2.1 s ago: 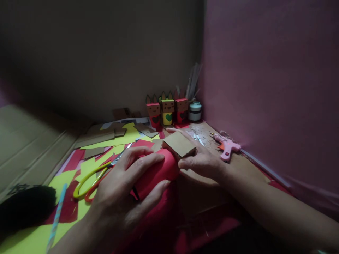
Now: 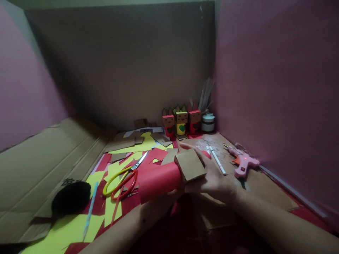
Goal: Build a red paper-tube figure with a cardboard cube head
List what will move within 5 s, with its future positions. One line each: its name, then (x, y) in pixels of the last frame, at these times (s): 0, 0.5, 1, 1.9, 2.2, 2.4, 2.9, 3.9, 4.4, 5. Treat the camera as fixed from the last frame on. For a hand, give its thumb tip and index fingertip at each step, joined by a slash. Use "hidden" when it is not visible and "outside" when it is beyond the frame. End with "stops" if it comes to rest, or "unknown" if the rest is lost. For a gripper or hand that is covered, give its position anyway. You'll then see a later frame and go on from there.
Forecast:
red tube figure with cardboard cube head: (174, 175) (174, 181) (179, 164) (187, 128) (193, 125) (192, 127) (189, 127) (172, 131) (175, 127) (181, 130)
right hand: (184, 197)/(180, 146) (180, 203)/(176, 158) (182, 178)/(184, 150) (187, 132)/(192, 122) (190, 128)/(198, 119) (189, 129)/(199, 122) (190, 132)/(197, 123) (171, 133)/(169, 122) (173, 127)/(173, 113) (187, 133)/(187, 119)

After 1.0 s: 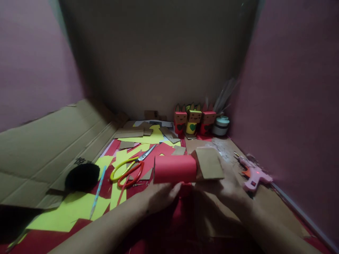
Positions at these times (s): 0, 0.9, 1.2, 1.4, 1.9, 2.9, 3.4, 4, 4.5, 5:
red tube figure with cardboard cube head: (191, 167) (199, 129) (206, 126) (204, 129) (202, 129) (182, 129) (187, 126) (193, 129) (195, 130) (196, 130)
left hand: (181, 181)/(186, 175) (177, 176)/(183, 169) (178, 175)/(184, 169) (178, 176)/(184, 170) (179, 176)/(184, 173) (178, 177)/(184, 172) (179, 178)/(184, 174) (178, 177)/(183, 173) (184, 126)/(182, 111) (189, 130)/(188, 121)
right hand: (193, 183)/(198, 154) (199, 134)/(205, 123) (203, 130)/(212, 121) (201, 131)/(213, 124) (202, 133)/(211, 125) (182, 131)/(181, 119) (185, 125)/(186, 110) (199, 134)/(201, 120) (200, 136)/(198, 119) (198, 136)/(197, 120)

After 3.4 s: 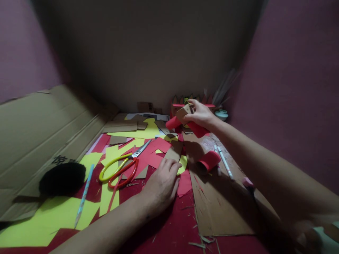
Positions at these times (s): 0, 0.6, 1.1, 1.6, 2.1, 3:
red tube figure with cardboard cube head: (185, 119) (192, 123) (195, 124) (195, 124) (194, 123) (191, 124)
left hand: (178, 175)/(182, 171) (176, 174)/(182, 170) (182, 119)/(181, 103) (187, 124)/(186, 114) (189, 124)/(185, 113) (173, 107)/(166, 101)
right hand: (184, 119)/(185, 102) (199, 129)/(200, 113) (200, 130)/(198, 112) (198, 131)/(197, 114) (198, 130)/(196, 114) (196, 132)/(195, 110)

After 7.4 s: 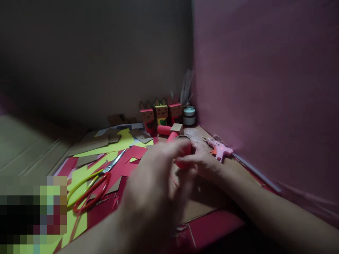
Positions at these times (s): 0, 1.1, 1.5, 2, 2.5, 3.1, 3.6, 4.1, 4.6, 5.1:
red tube figure with cardboard cube head: (172, 131) (174, 134) (180, 137) (199, 143) (187, 152) stops
short red paper tube: (184, 154) (134, 159) (133, 162) (161, 153) (165, 156) (169, 158) (168, 158) (170, 157) stops
left hand: (184, 165)/(175, 137) (147, 160)/(140, 156) (149, 161)/(145, 160) (171, 156)/(166, 150) unknown
right hand: (175, 160)/(175, 146) (171, 123)/(175, 124) unknown

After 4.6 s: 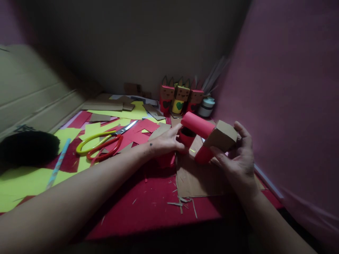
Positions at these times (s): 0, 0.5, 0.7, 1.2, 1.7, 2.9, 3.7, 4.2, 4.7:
red tube figure with cardboard cube head: (210, 135) (209, 135) (209, 135) (209, 135) (216, 134) (214, 137) (220, 141) stops
left hand: (188, 150)/(191, 136) (193, 147)/(188, 133) (193, 149)/(190, 135) (195, 147)/(191, 134) (193, 145)/(187, 135) (192, 149)/(189, 130) (196, 134)/(198, 131) (203, 138)/(206, 135) (204, 138)/(206, 133)
right hand: (209, 148)/(235, 123) (208, 149)/(233, 122) (208, 149)/(233, 122) (208, 149)/(232, 122) (211, 148)/(237, 122) (214, 150)/(236, 124) (235, 137)/(229, 127) (234, 134)/(226, 130) (232, 133)/(224, 129)

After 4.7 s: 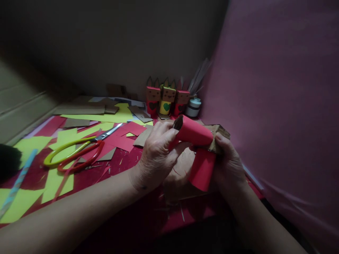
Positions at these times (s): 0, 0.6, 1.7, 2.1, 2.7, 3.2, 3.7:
red tube figure with cardboard cube head: (204, 144) (217, 131) (176, 106) (166, 106) (163, 107) stops
short red paper tube: hidden (172, 140) (163, 138) (164, 139) (168, 138) (170, 143) (171, 142)
left hand: (188, 139)/(190, 134) (173, 134)/(180, 112) (173, 146)/(170, 127) (172, 148)/(170, 130) (174, 136)/(176, 129) (169, 132)/(175, 134) (170, 131)/(176, 133)
right hand: (214, 133)/(207, 129) (228, 119)/(224, 119) (174, 111)/(187, 97) (175, 113)/(183, 98) (179, 121)/(173, 125) (172, 132)/(164, 133) (173, 134)/(166, 135)

